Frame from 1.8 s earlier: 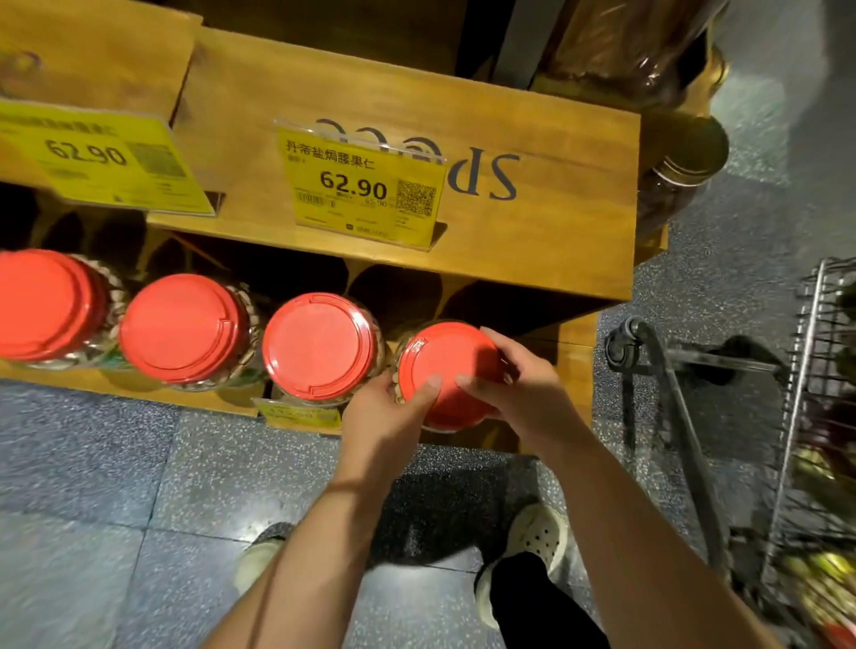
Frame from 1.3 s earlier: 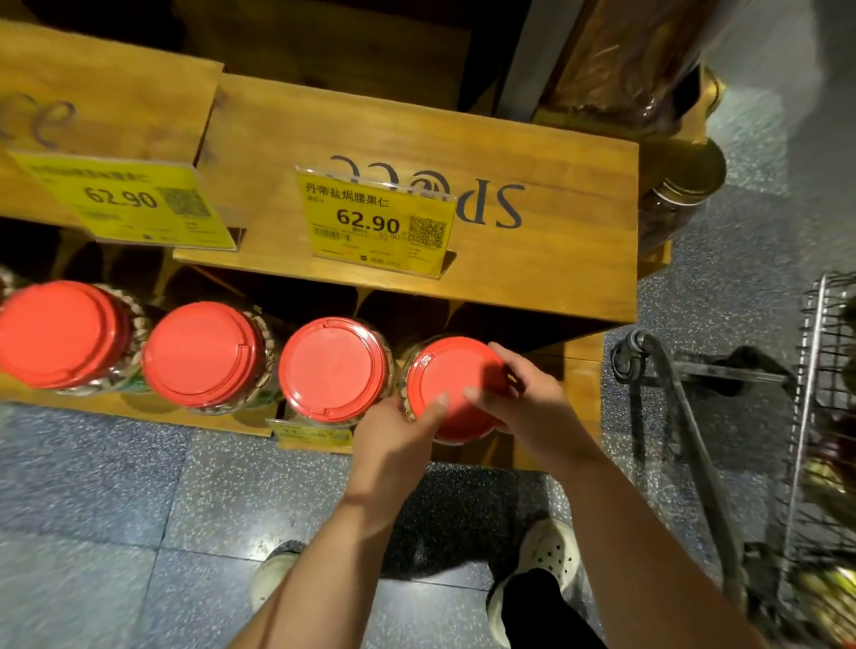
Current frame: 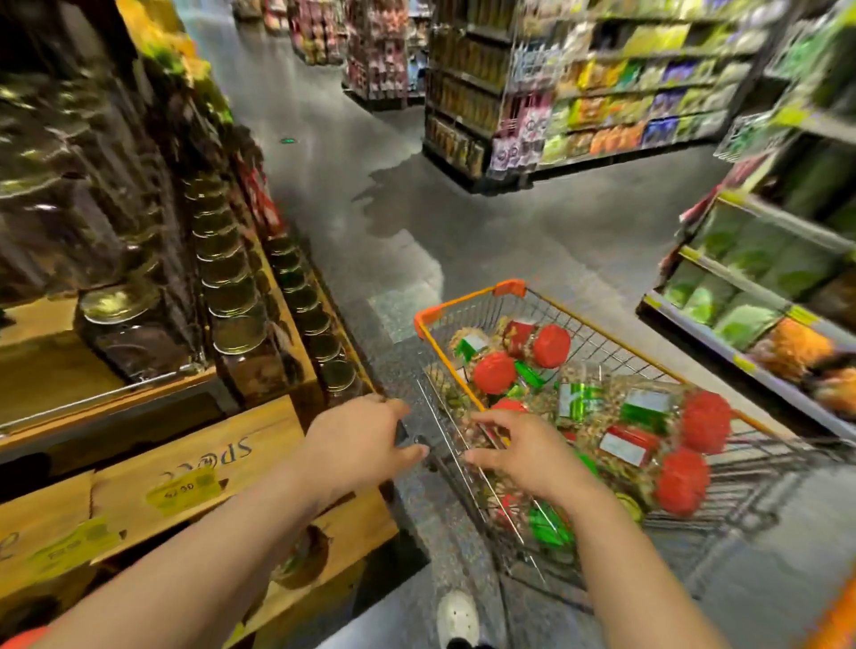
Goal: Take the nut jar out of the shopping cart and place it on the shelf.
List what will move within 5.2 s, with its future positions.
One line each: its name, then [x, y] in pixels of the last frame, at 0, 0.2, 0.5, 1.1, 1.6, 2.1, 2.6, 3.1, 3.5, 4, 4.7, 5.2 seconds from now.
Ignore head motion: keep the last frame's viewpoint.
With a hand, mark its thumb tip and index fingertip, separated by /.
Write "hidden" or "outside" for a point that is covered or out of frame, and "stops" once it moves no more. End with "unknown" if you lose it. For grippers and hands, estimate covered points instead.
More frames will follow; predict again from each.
green-lidded nut jar: hidden [550, 461] [550, 461] [555, 453] [557, 458] [577, 443] [582, 396] [502, 393] [177, 565] outside outside hidden
left hand: [432, 443]/[413, 401] [509, 423]/[489, 378] [565, 444]/[545, 398] [583, 481]/[556, 432] [585, 478]/[558, 433] [589, 425]/[564, 403] [589, 361]/[552, 362] [496, 337]/[483, 361] [70, 538]/[142, 495] outside unknown
right hand: [462, 456]/[466, 413] [535, 432]/[537, 394] [591, 462]/[597, 430] [583, 494]/[587, 456] [577, 491]/[581, 452] [591, 458]/[598, 423] [593, 411]/[610, 365] [502, 443]/[532, 345] [185, 648]/[240, 478] outside unknown

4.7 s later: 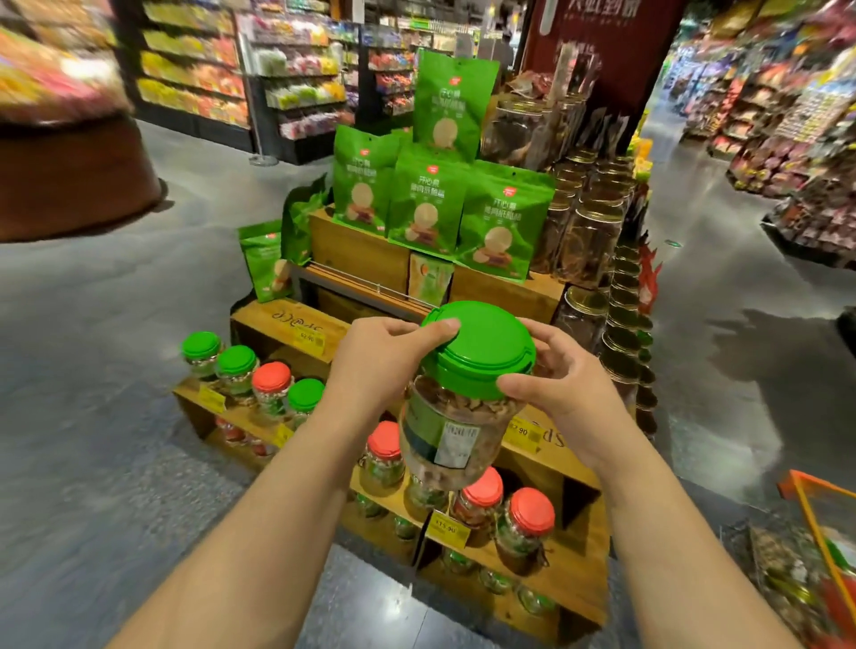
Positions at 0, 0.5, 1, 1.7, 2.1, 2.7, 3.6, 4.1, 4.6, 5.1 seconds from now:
green-lidded nut jar: [463, 392] [174, 362] outside [13, 251] [75, 176] [101, 177] [159, 245] [189, 297] [199, 306] [194, 303]
left hand: [460, 315]/[440, 332] [191, 285]/[214, 318] [6, 266]/[30, 285] [32, 204]/[62, 231] [83, 141]/[106, 176] [109, 155]/[125, 176] [165, 227]/[179, 249] [191, 284]/[194, 294] [200, 294]/[201, 299] [197, 295]/[199, 299]
right hand: [497, 389]/[506, 321] [210, 359]/[277, 290] outside/[97, 272] [49, 257]/[108, 225] [104, 153]/[141, 155] [136, 172]/[147, 168] [172, 242]/[191, 250] [192, 296]/[209, 302] [202, 303]/[219, 311] [194, 295]/[215, 308]

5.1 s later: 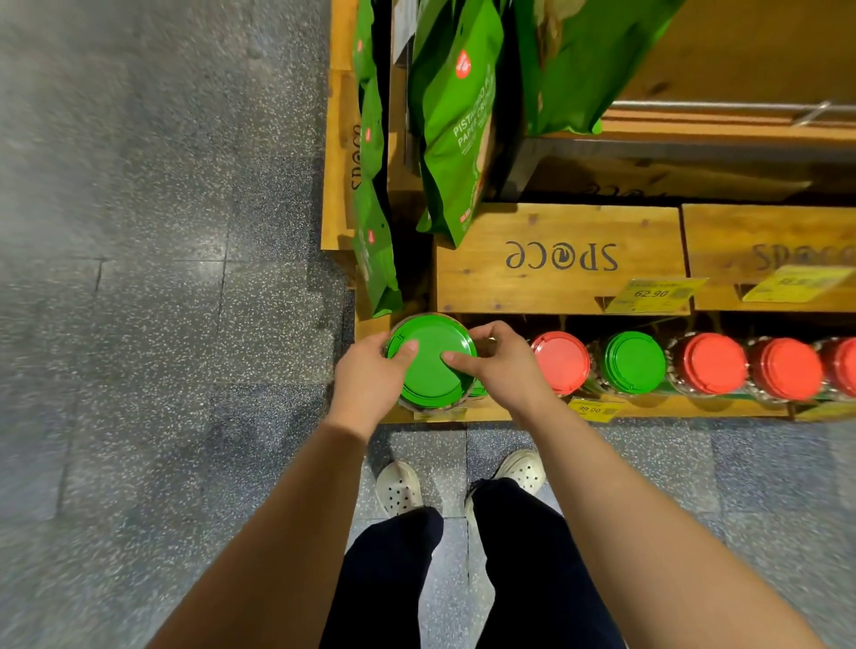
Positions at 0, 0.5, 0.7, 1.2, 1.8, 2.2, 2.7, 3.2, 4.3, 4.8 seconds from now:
left hand: [418, 341]/[388, 327] [546, 306]/[481, 243] [831, 386]/[728, 249] outside unknown
right hand: [436, 354]/[463, 340] [537, 364]/[572, 308] [739, 454]/[772, 370] outside unknown

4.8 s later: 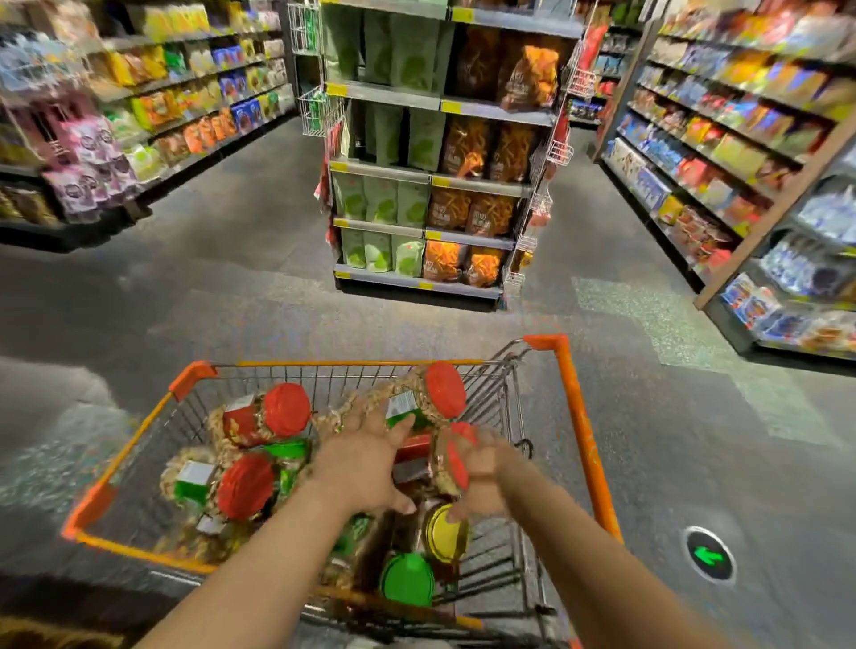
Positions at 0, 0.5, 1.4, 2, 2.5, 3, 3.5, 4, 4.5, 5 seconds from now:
red-lidded nut jar with red label: [428, 462] [424, 453] [428, 452] [439, 432] [469, 622] hidden hidden hidden hidden hidden
left hand: [412, 505]/[410, 409] [409, 497]/[409, 419] [425, 487]/[417, 420] [437, 491]/[413, 407] outside/[382, 552] unknown
right hand: [434, 519]/[454, 431] [451, 481]/[460, 412] [443, 474]/[455, 404] [450, 465]/[467, 394] outside/[445, 487] unknown

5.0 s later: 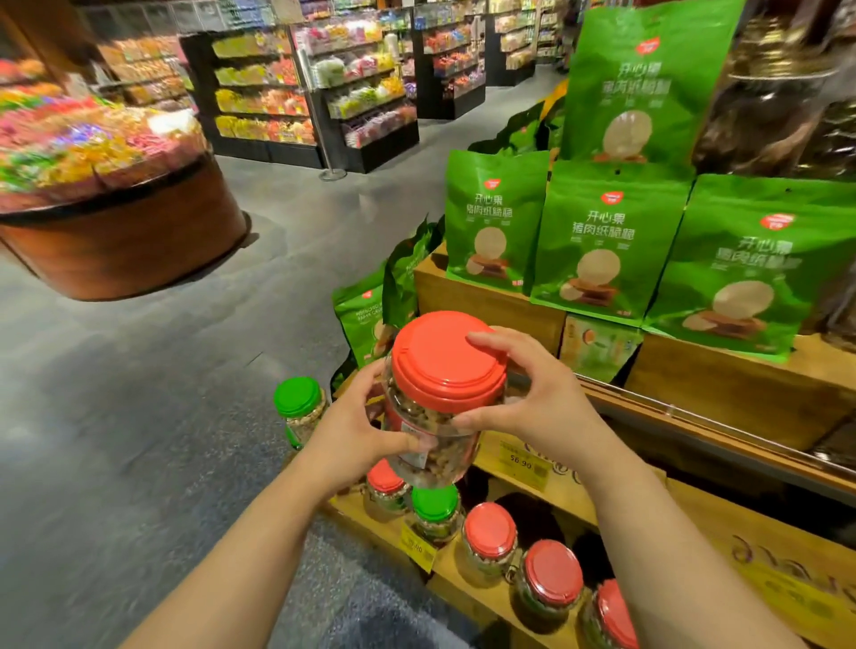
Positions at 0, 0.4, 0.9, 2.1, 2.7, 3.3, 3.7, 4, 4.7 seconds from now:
red-lidded nut jar with red label: [439, 397] [374, 367] [305, 345] [348, 425] [346, 425] [335, 412] [335, 412] [335, 412] hidden
left hand: [441, 447]/[402, 357] [378, 408]/[358, 344] [286, 382]/[308, 326] [332, 458]/[341, 419] [329, 455]/[336, 420] [299, 425]/[310, 404] [302, 417]/[331, 394] [329, 466]/[368, 430] outside
right hand: [453, 430]/[465, 335] [389, 358]/[402, 306] [298, 325]/[346, 304] [347, 420]/[369, 411] [347, 423]/[369, 415] [325, 402]/[353, 392] [319, 429]/[358, 408] [337, 516]/[392, 490] outside

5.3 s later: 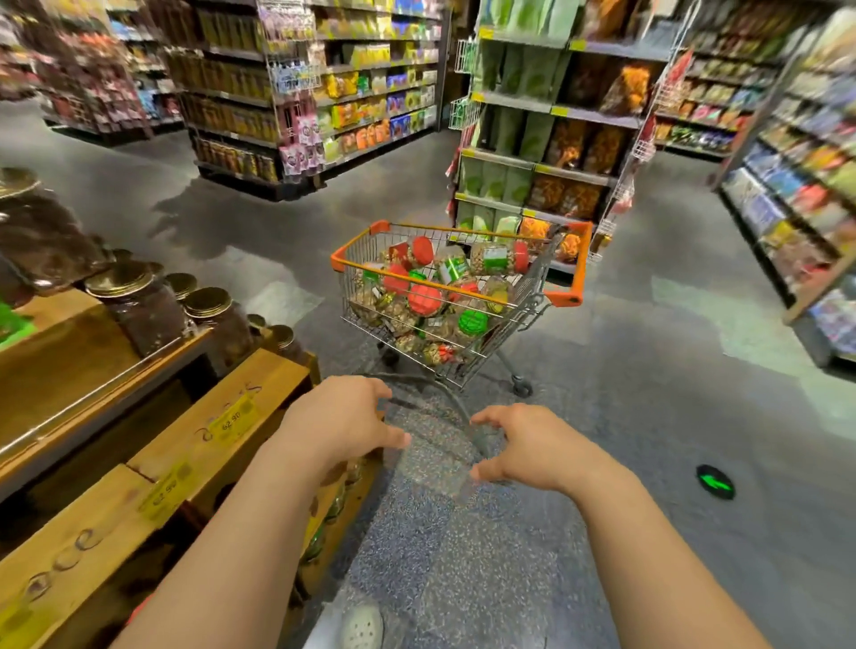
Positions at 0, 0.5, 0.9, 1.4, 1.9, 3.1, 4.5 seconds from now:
red-lidded pistachio jar with green label: [499, 258] [499, 258] [499, 258] [499, 258] [498, 255] [499, 286] [468, 200]
left hand: [413, 438]/[392, 392] [443, 306]/[439, 281] [490, 259]/[482, 244] [515, 225]/[503, 208] [493, 226]/[489, 208] [494, 256]/[487, 241] [491, 189]/[458, 155]
right hand: [467, 474]/[470, 413] [474, 324]/[486, 296] [518, 264]/[524, 246] [535, 233]/[535, 223] [510, 232]/[522, 225] [500, 243]/[523, 247] [502, 170]/[505, 153]

